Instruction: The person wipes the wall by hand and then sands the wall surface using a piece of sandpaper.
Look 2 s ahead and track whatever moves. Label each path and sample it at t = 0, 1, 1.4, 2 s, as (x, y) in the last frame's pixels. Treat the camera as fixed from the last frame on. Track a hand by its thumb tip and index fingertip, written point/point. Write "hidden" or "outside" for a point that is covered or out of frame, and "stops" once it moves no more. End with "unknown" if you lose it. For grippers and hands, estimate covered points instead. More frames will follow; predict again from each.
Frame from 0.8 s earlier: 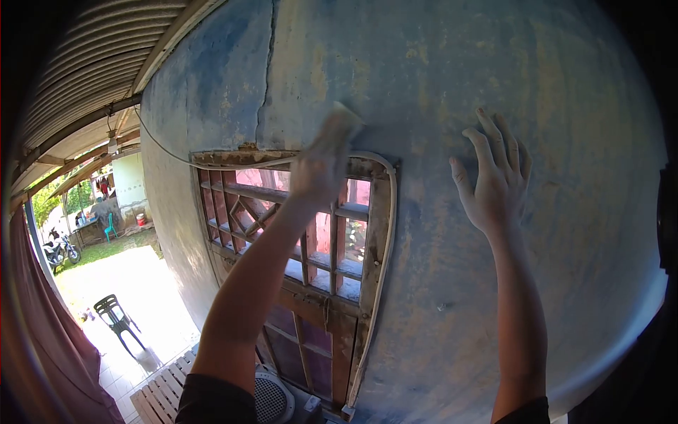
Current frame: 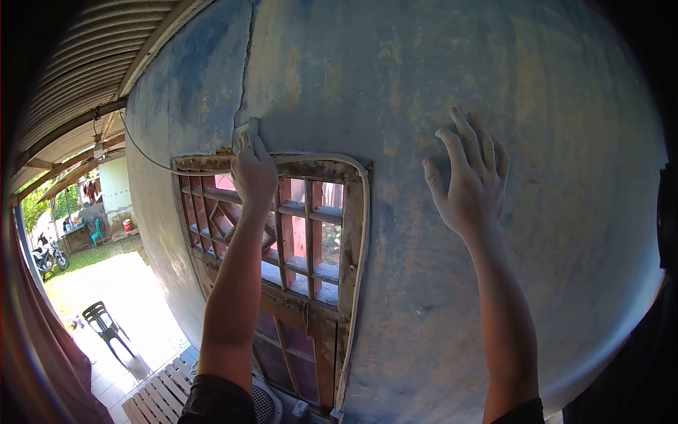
folded piece of sandpaper: (247, 134) (368, 133) (309, 118) (289, 124)
left hand: (267, 137)/(261, 129) (361, 159)/(369, 133) (326, 132)/(316, 116) (306, 133)/(298, 118)

